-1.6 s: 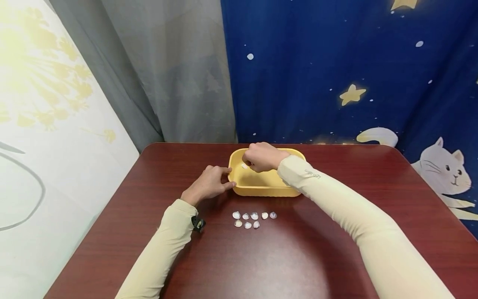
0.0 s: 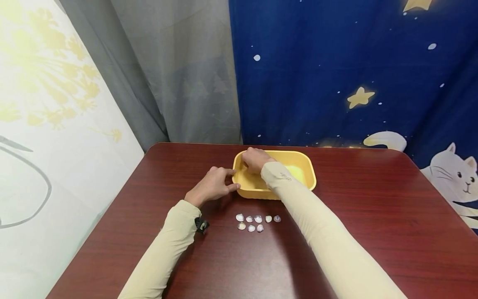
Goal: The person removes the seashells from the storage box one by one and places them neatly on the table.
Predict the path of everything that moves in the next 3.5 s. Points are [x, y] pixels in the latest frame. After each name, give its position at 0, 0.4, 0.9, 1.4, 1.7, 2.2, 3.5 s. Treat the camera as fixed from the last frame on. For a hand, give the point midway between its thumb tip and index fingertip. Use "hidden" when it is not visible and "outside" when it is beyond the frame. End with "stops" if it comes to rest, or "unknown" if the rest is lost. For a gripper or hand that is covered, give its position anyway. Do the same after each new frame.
small white seashell: hidden hidden hidden hidden [246, 164] [259, 165] hidden
right hand: [246, 169] [247, 170] [246, 178] [246, 174] [244, 166] [256, 174] unknown

